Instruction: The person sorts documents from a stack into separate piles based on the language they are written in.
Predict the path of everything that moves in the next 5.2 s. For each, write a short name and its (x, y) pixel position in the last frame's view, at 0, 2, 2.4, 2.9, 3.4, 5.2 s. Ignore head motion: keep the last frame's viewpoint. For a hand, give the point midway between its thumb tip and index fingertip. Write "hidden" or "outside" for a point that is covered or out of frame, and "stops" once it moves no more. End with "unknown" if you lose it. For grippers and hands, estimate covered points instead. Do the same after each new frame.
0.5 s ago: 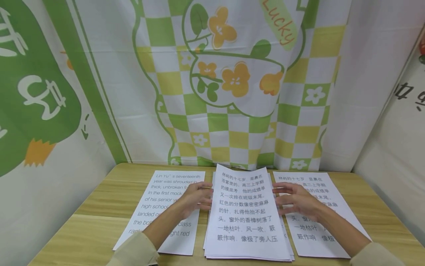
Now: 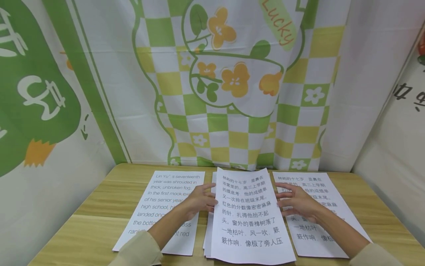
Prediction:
white sheet with Chinese text: (250, 212) (270, 211) (276, 211) (283, 212) (287, 211) (309, 210)
left hand: (210, 192) (231, 191) (236, 191) (243, 191) (246, 192) (264, 196)
right hand: (269, 192) (286, 192) (291, 191) (297, 192) (302, 192) (323, 192)

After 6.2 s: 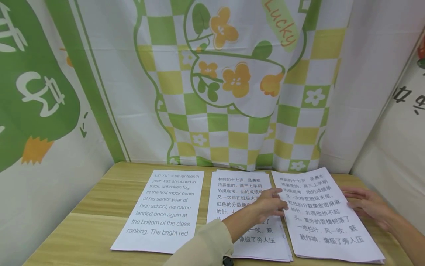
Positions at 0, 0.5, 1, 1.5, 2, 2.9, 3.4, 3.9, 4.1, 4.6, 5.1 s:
left hand: (278, 197) (279, 198) (278, 198) (266, 198) (248, 196) (215, 190) (209, 190) stops
right hand: (331, 196) (336, 194) (334, 193) (316, 191) (298, 193) (277, 192) (270, 190) (266, 190) stops

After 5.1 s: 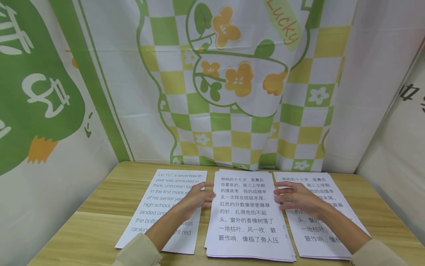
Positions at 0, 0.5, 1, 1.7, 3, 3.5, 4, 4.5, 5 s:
white sheet with Chinese text: (246, 211) (247, 211) (248, 211) (246, 209) (251, 212) (254, 211) (257, 210) (261, 210) (266, 211)
left hand: (209, 189) (209, 188) (209, 189) (210, 188) (213, 192) (215, 192) (217, 192) (220, 192) (224, 192)
right hand: (268, 188) (270, 188) (269, 190) (268, 189) (269, 193) (272, 192) (275, 191) (279, 191) (283, 191)

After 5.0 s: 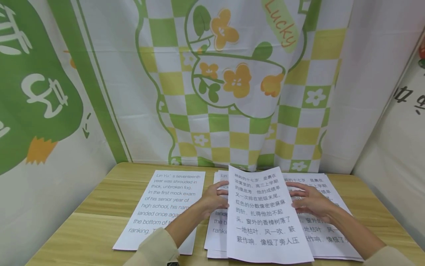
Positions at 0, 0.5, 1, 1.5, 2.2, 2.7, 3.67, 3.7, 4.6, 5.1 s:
white sheet with Chinese text: (264, 211) (267, 211) (272, 211) (276, 210) (285, 210) (292, 210) (307, 210) (308, 210) (317, 211) (318, 212)
left hand: (223, 192) (226, 193) (230, 193) (234, 192) (243, 192) (250, 195) (265, 193) (265, 193) (278, 193) (281, 193)
right hand: (280, 192) (283, 192) (288, 192) (293, 192) (304, 192) (309, 192) (323, 193) (323, 193) (336, 192) (337, 193)

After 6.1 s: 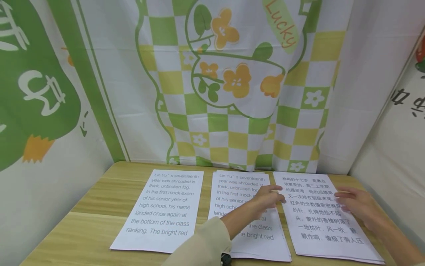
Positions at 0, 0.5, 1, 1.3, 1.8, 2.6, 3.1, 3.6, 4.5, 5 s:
left hand: (277, 193) (257, 194) (231, 193) (220, 189) (210, 186) stops
right hand: (328, 190) (308, 191) (291, 194) (281, 194) (273, 190) (269, 188) (267, 188) (267, 188) (266, 186) (267, 185)

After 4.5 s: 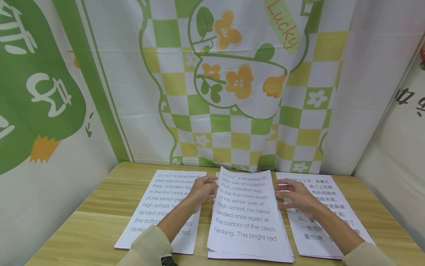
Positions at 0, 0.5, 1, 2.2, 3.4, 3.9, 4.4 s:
white sheet with English text: (246, 208) (246, 208) (246, 207) (245, 207) (234, 207) (227, 208) (219, 209)
left hand: (212, 181) (212, 184) (212, 189) (211, 189) (199, 188) (191, 189) (184, 189)
right hand: (269, 186) (269, 185) (268, 191) (266, 190) (257, 188) (249, 187) (241, 187)

